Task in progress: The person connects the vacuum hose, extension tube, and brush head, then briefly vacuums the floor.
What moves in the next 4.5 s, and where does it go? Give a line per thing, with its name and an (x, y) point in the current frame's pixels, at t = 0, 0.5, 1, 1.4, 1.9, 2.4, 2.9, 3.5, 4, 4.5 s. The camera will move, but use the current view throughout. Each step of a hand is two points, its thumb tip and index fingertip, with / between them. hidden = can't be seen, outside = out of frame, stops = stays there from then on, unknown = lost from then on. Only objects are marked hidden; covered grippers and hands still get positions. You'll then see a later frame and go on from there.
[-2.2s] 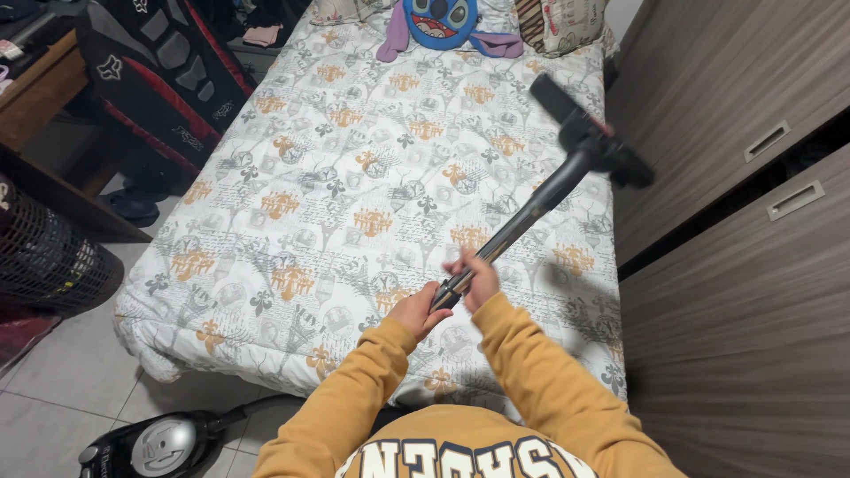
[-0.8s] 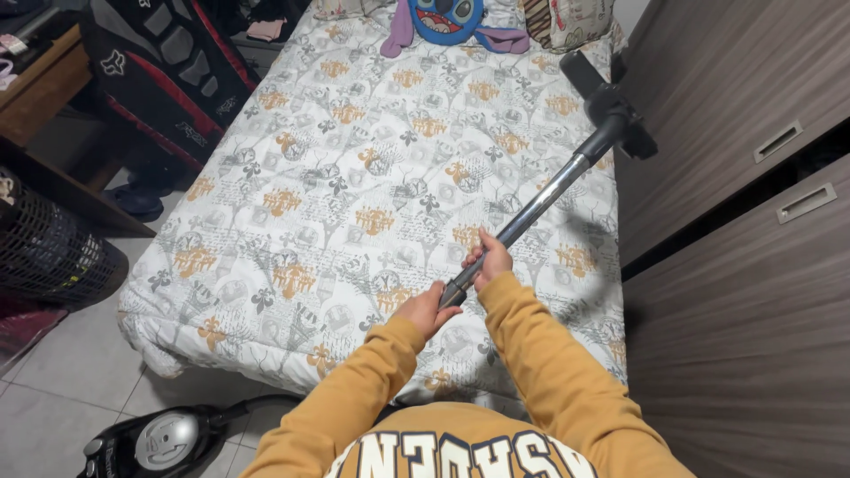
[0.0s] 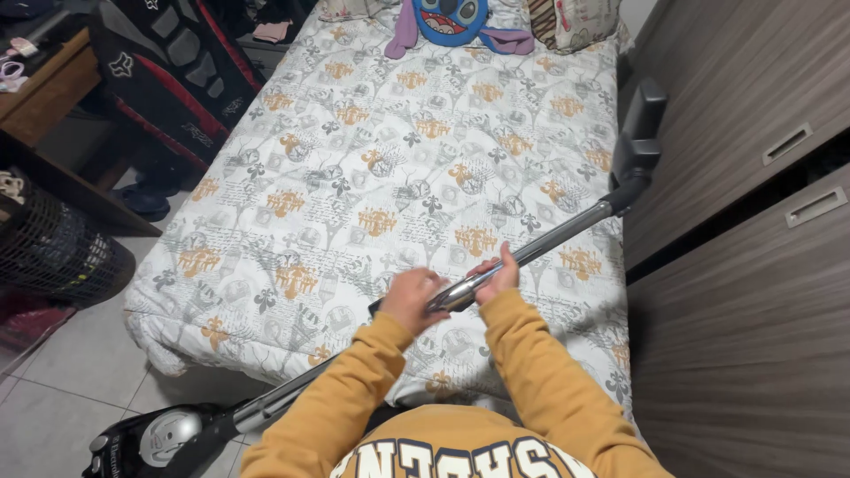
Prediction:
vacuum wand with black brush head and hose: (467, 287) (464, 284) (474, 283) (461, 284) (443, 304) (441, 316) (455, 307) (459, 318) (461, 310) (461, 323)
left hand: (444, 318)/(444, 279) (410, 337)/(390, 294) (422, 333)/(405, 287) (467, 304)/(459, 245) (432, 321)/(433, 302) (439, 335)/(437, 324) (454, 320)/(448, 307) (454, 330)/(449, 312) (453, 323)/(451, 308) (451, 337)/(449, 320)
right hand: (508, 239)/(498, 260) (536, 225)/(522, 246) (553, 225)/(538, 241) (496, 247)/(489, 257) (592, 204)/(573, 213) (542, 249)/(544, 235) (527, 228)/(526, 237) (526, 227)/(554, 224) (597, 241)/(562, 227) (525, 249)/(567, 240)

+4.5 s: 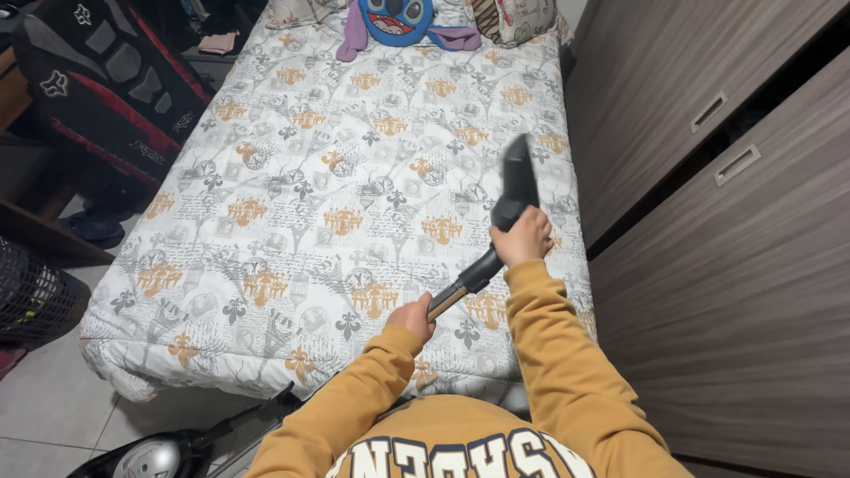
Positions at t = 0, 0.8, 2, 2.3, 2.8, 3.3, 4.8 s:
vacuum wand with black brush head and hose: (438, 305) (433, 301) (449, 288) (440, 313) (430, 312) (419, 338) (417, 424)
left hand: (431, 321)/(427, 305) (427, 317)/(426, 306) (444, 304)/(439, 286) (436, 341)/(426, 303) (413, 333)/(413, 314) (378, 349)/(386, 284) (253, 389)/(299, 360)
right hand: (492, 228)/(529, 216) (511, 226)/(489, 230) (516, 258)/(482, 248) (515, 249)/(510, 248) (540, 272)/(526, 260) (505, 310)/(488, 327) (503, 438)/(462, 420)

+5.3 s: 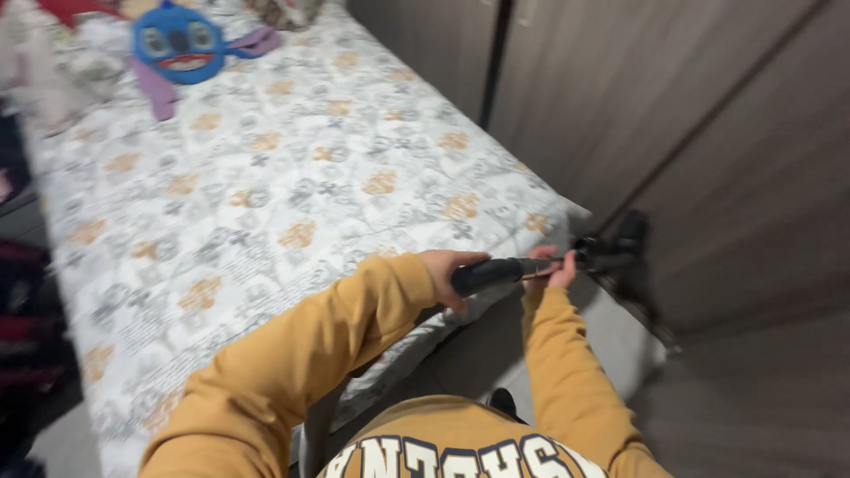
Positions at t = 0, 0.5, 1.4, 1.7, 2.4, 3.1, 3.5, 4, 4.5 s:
vacuum wand with black brush head and hose: (534, 267) (541, 274) (552, 265) (560, 252) (557, 274) (598, 298) (626, 293) (632, 276) (652, 278)
left hand: (461, 308)/(484, 262) (544, 298)/(549, 279) (506, 307)/(524, 264) (536, 273)/(561, 244) (520, 290)/(562, 265) (558, 314)/(604, 291) (602, 311)/(635, 277) (640, 314)/(646, 260) (670, 314)/(647, 255)
right hand: (576, 248)/(556, 252) (573, 272)/(541, 281) (564, 288)/(577, 273) (566, 236)/(561, 237) (552, 272)/(557, 267) (607, 304)/(616, 296) (645, 286)/(642, 282) (639, 248)/(634, 254) (685, 280)/(669, 273)

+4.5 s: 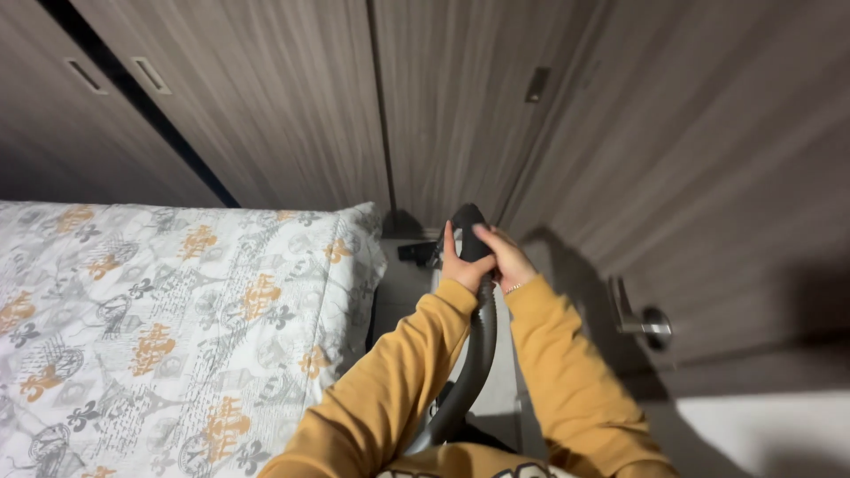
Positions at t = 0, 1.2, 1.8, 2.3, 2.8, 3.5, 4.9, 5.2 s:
vacuum wand with black brush head and hose: (465, 239) (450, 235) (454, 241) (422, 240) (426, 255) (443, 239) (293, 366) (297, 362)
left hand: (495, 258)/(449, 221) (435, 253)/(442, 257) (483, 294)/(457, 270) (486, 289)/(440, 279) (459, 279)/(420, 263) (465, 291)/(436, 259) outside/(222, 459) (258, 477)/(233, 459)
right hand: (485, 226)/(472, 225) (442, 260)/(465, 207) (446, 240)/(473, 201) (423, 266)/(423, 210) (415, 253)/(432, 204) (435, 244)/(461, 205) (244, 434)/(212, 437) (246, 428)/(220, 435)

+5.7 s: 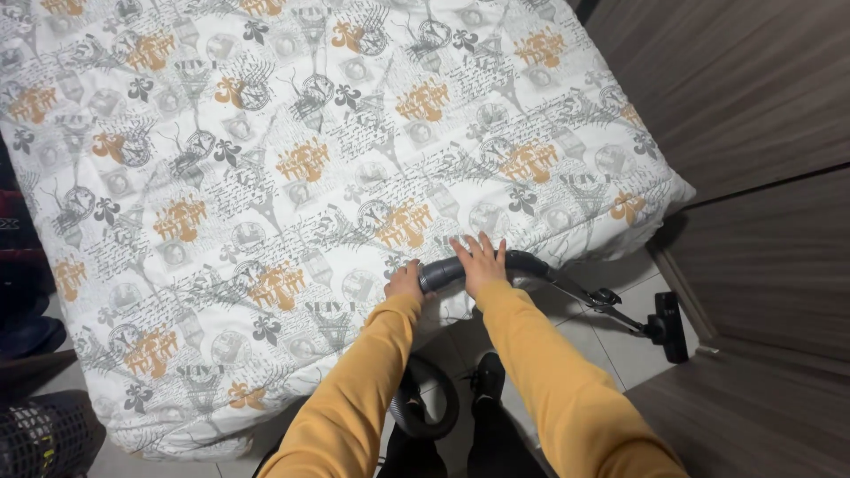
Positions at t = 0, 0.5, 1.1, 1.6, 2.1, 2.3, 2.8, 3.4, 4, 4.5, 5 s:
vacuum wand with black brush head and hose: (560, 283) (549, 300) (463, 296) hidden hidden hidden hidden hidden hidden hidden hidden
left hand: (432, 293)/(417, 258) (408, 306)/(394, 284) (292, 367)/(266, 364) outside outside outside outside outside outside outside (196, 432)/(170, 425)
right hand: (476, 270)/(451, 239) (471, 291)/(457, 265) (328, 343)/(298, 315) (276, 462)/(233, 457) outside outside outside outside outside outside (180, 462)/(140, 440)

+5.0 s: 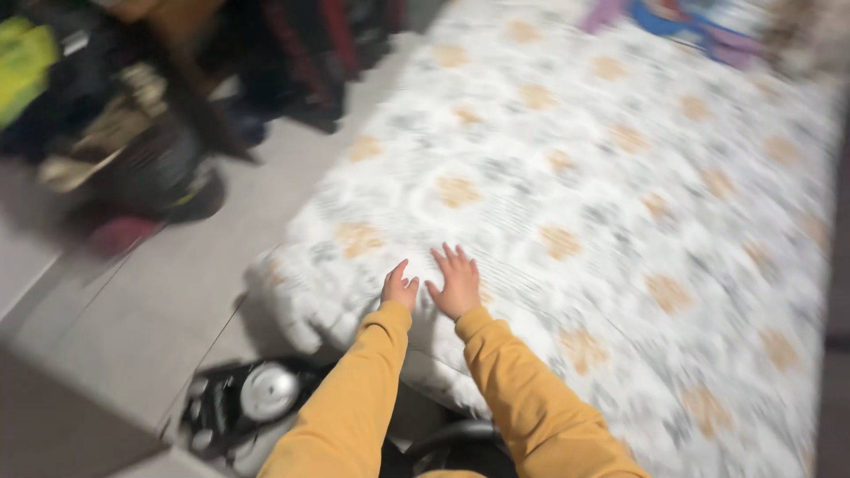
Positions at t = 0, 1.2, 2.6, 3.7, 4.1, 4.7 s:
left hand: (417, 277)/(405, 256) (574, 402)/(579, 380) outside outside outside outside
right hand: (426, 284)/(433, 248) (550, 419)/(536, 409) outside outside outside outside

